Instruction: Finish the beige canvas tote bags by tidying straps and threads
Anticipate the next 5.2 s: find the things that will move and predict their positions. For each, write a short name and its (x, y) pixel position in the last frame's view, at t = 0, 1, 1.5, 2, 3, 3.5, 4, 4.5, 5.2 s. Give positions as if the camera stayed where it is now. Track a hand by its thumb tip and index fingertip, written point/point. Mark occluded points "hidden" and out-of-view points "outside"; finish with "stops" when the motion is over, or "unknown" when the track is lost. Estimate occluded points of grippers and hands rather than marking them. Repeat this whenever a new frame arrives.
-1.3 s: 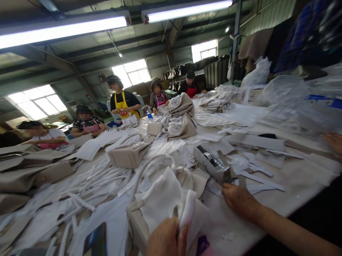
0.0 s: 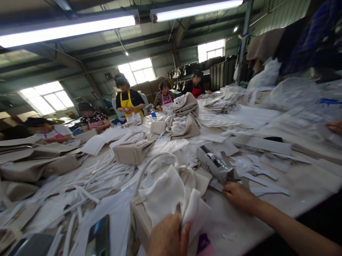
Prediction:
beige tote bag with white-wrapped straps: (168, 205) hidden hidden (164, 208) (166, 207) (163, 208) stops

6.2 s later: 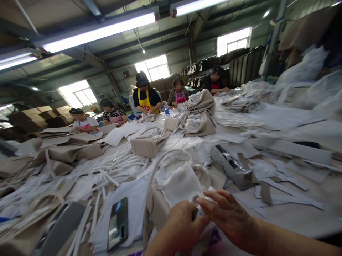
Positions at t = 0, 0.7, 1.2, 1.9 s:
right hand: (217, 213)/(201, 207) (242, 163)/(243, 170) (252, 177)/(254, 186) (201, 208)/(209, 224)

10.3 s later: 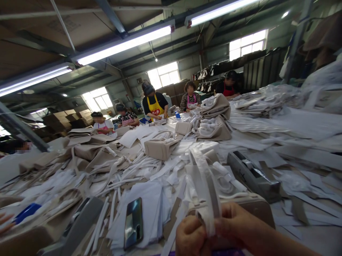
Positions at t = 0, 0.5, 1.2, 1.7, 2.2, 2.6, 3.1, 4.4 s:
beige tote bag with white-wrapped straps: (227, 203) (228, 204) (228, 203) (227, 203) (227, 202) (215, 193) (202, 183) (209, 192)
left hand: (213, 238)/(220, 232) (212, 221)/(216, 224) (211, 231)/(219, 235) (212, 232)/(217, 228) (204, 211)/(212, 225) (207, 201)/(205, 209) (190, 172)/(188, 180) (198, 179)/(193, 186)
right hand: (212, 228)/(210, 243) (213, 227)/(211, 232) (207, 233)/(211, 242) (213, 218)/(217, 232) (205, 220)/(211, 231) (204, 193)/(215, 207) (194, 183)/(201, 189) (194, 171)/(200, 177)

